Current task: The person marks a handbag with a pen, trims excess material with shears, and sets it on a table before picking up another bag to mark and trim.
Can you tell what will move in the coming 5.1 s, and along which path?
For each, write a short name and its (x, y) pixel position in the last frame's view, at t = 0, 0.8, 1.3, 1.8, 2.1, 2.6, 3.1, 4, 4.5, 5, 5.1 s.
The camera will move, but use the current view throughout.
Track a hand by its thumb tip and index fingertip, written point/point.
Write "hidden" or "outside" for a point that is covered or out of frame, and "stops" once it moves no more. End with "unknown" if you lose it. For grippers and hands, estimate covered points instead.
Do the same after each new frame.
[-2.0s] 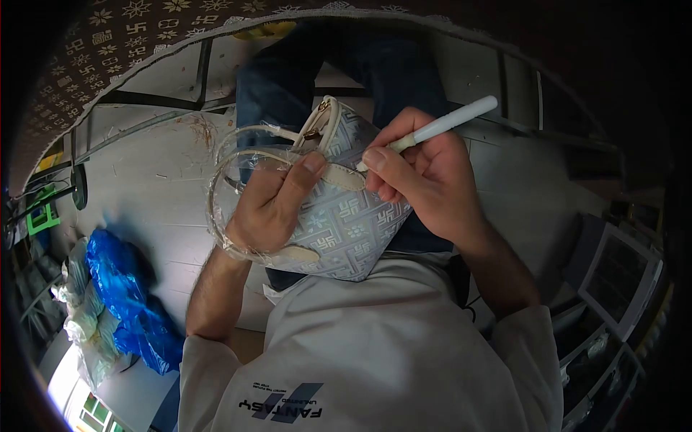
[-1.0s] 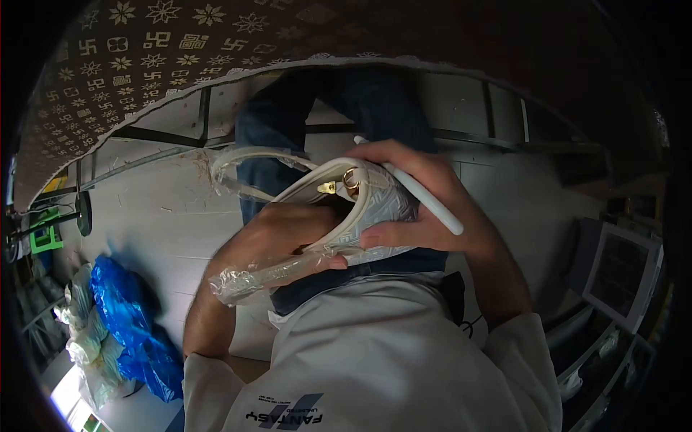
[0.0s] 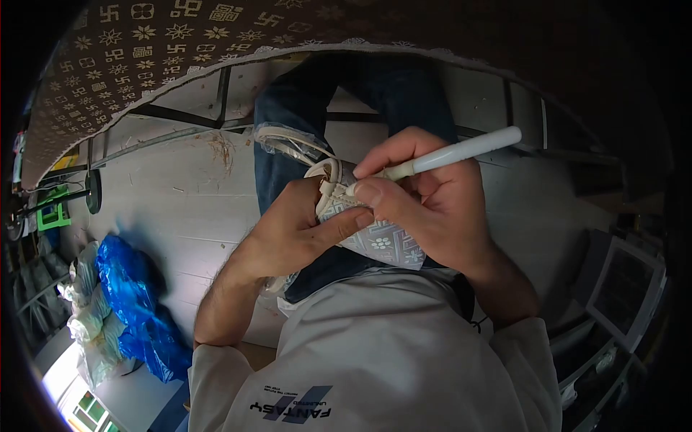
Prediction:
white marking pen: (438, 158) (449, 169) (443, 173) (467, 187) (463, 185) (434, 187) (452, 170) (359, 240) (349, 150) (353, 204) (407, 153)
small blue patterned handbag with cream handles: (370, 227) (373, 227) (372, 258) (362, 226) (364, 226) (357, 225) (353, 220) (297, 225) (314, 224) (312, 226) (311, 232)
left hand: (367, 220)/(363, 201) (375, 221)/(364, 206) (273, 305)/(300, 248) (281, 176)/(288, 194) (289, 180)/(293, 189) (281, 198)/(251, 179) (339, 176)/(322, 208) (311, 251)/(302, 228) (314, 220)/(317, 205) (313, 222)/(305, 222) (277, 223)/(278, 223)
right hand: (365, 188)/(358, 159) (366, 177)/(373, 167) (416, 155)/(389, 167) (431, 161)/(408, 153) (431, 158)/(407, 151) (391, 178)/(386, 161) (424, 153)/(405, 118) (331, 268)/(308, 195) (296, 188)/(289, 177) (284, 217)/(284, 199) (348, 160)/(318, 154)

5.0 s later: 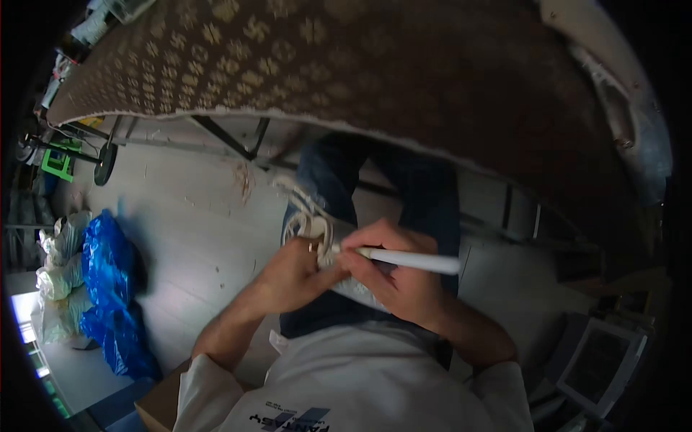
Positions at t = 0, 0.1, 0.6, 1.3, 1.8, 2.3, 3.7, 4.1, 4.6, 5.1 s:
white marking pen: (398, 258) (442, 233) (430, 260) (477, 272) (482, 280) hidden (407, 244) stops
small blue patterned handbag with cream handles: (348, 270) (352, 272) (286, 206) (345, 327) hidden hidden outside hidden hidden hidden
left hand: (352, 267)/(341, 266) (330, 261)/(325, 261) (153, 204)/(188, 177) (357, 330)/(306, 312) unknown
right hand: (347, 257)/(350, 244) (409, 230)/(387, 221) (375, 298)/(415, 191) (454, 266)/(457, 244) (458, 274)/(465, 254) (411, 287)/(413, 263) (387, 247)/(388, 235) stops

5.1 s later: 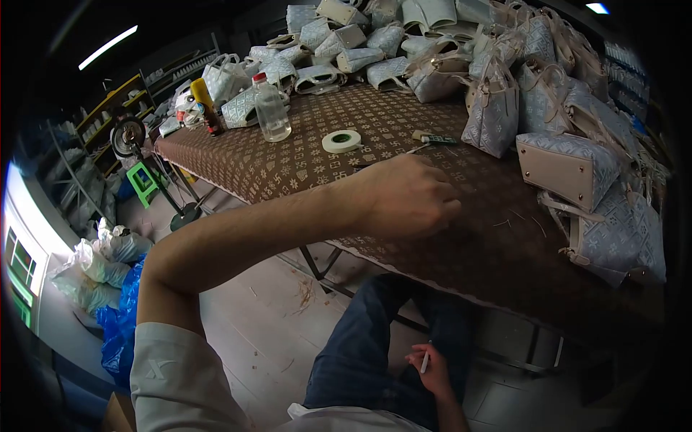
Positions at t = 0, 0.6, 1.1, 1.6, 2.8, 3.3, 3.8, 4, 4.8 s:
white marking pen: (426, 360) (426, 360) (425, 353) (412, 345) (462, 405) (540, 388) (436, 329) (437, 335) outside
small blue patterned handbag with cream handles: (492, 117) (492, 117) (492, 117) (492, 117) (497, 106) (401, 353) (385, 352) (385, 349) (397, 361)
left hand: (439, 221)/(437, 206) (344, 143)/(344, 130) (180, 153)/(170, 162) (195, 122)/(196, 126) (499, 95)/(483, 79) (333, 358)/(320, 322) (359, 354)/(352, 340) (355, 345)/(351, 333) (383, 353)/(394, 333)
right hand: (411, 358)/(414, 349) (412, 358)/(414, 349) (413, 344)/(417, 338) (402, 327)/(407, 320) (457, 398)/(456, 391) (530, 374)/(534, 362) (411, 338)/(422, 315) (415, 344)/(418, 329) outside

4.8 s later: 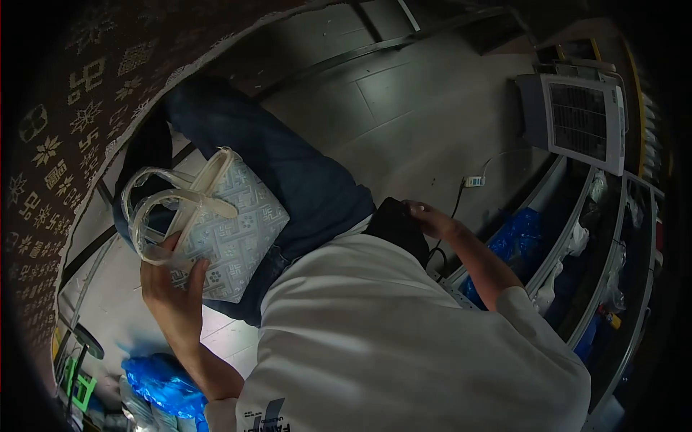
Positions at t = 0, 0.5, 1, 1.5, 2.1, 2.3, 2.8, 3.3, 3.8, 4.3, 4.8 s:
white marking pen: (419, 208) (416, 205) (437, 221) (456, 216) (489, 209) (503, 206) (456, 178) (254, 189) (394, 123) (418, 210) (418, 209)
small blue patterned handbag with cream handles: (227, 227) (230, 225) (231, 229) (233, 228) (232, 227) (228, 229) (241, 240) (236, 250) (239, 221) (232, 211) (236, 219)
left hand: (202, 262)/(175, 238) (200, 254)/(174, 233) (191, 260)/(178, 247) (185, 256)/(173, 244) (185, 252)/(173, 241) (190, 258)/(173, 244) (205, 301)/(192, 289) (257, 331)/(252, 320) (197, 286)/(161, 261) (190, 280)/(170, 260) (215, 280)/(177, 264)
right hand: (409, 209)/(394, 211) (408, 208)/(391, 206) (426, 228)/(422, 224) (432, 288)/(428, 282) (469, 288)/(467, 282) (498, 236)/(496, 222) (451, 199)/(447, 184) (246, 216)/(231, 203) (362, 131)/(352, 121) (406, 202)/(403, 201) (404, 204)/(404, 201)

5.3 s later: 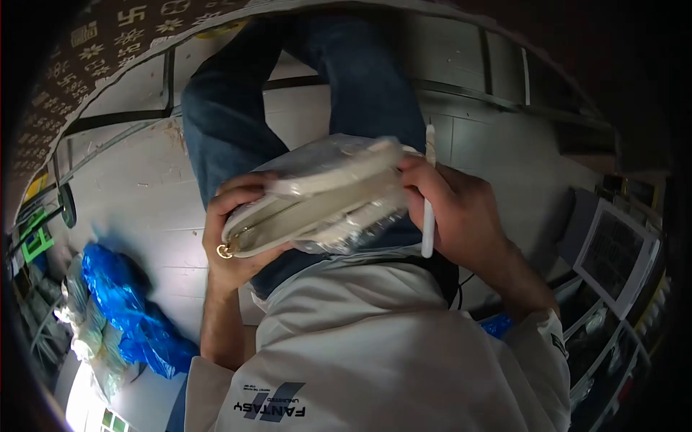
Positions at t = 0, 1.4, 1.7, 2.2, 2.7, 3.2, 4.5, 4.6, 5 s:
white marking pen: (429, 192) (397, 135) (370, 139) (320, 199) (335, 200) (357, 182) (354, 186) (361, 182) (427, 149)
small blue patterned handbag with cream handles: (319, 200) (304, 214) (299, 214) (262, 205) (285, 196) (329, 190) (308, 200) (316, 196) (345, 183)
left hand: (299, 244)/(256, 193) (268, 288)/(228, 174) (263, 278)/(235, 185) (280, 268)/(228, 189) (304, 257)/(229, 178) (332, 238)/(331, 208) (296, 220)/(292, 187) (314, 212)/(307, 182) (350, 194)/(343, 177)
right hand: (404, 194)/(410, 183) (364, 118)/(339, 130) (340, 132)/(326, 139) (298, 257)/(269, 176) (322, 243)/(286, 177) (341, 236)/(298, 177) (319, 235)/(294, 170) (324, 227)/(299, 160) (406, 141)/(347, 128)

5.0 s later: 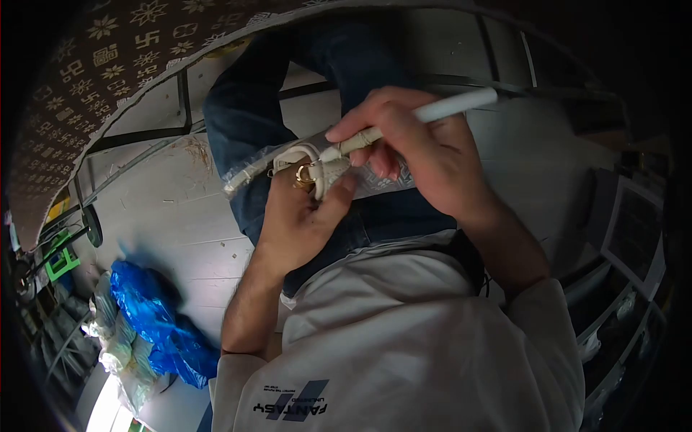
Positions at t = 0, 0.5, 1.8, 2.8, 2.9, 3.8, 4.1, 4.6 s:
white marking pen: (411, 120) (398, 88) (384, 83) (386, 84) (389, 89) (457, 118) hidden hidden
small blue patterned handbag with cream handles: (351, 171) (343, 168) (353, 175) (346, 172) (344, 173) (340, 169) (311, 207) (295, 280)
left hand: (356, 180)/(349, 166) (347, 158)/(347, 150) (347, 160)/(350, 157) (355, 173)/(355, 162) (354, 173)/(353, 158) (333, 172)/(327, 174) (265, 200)/(269, 208) (283, 254)/(272, 234)
right hand: (386, 112)/(338, 113) (333, 135)/(342, 126) (330, 128)/(344, 126) (328, 128)/(340, 127) (336, 125)/(343, 129) (383, 105)/(352, 106) unknown

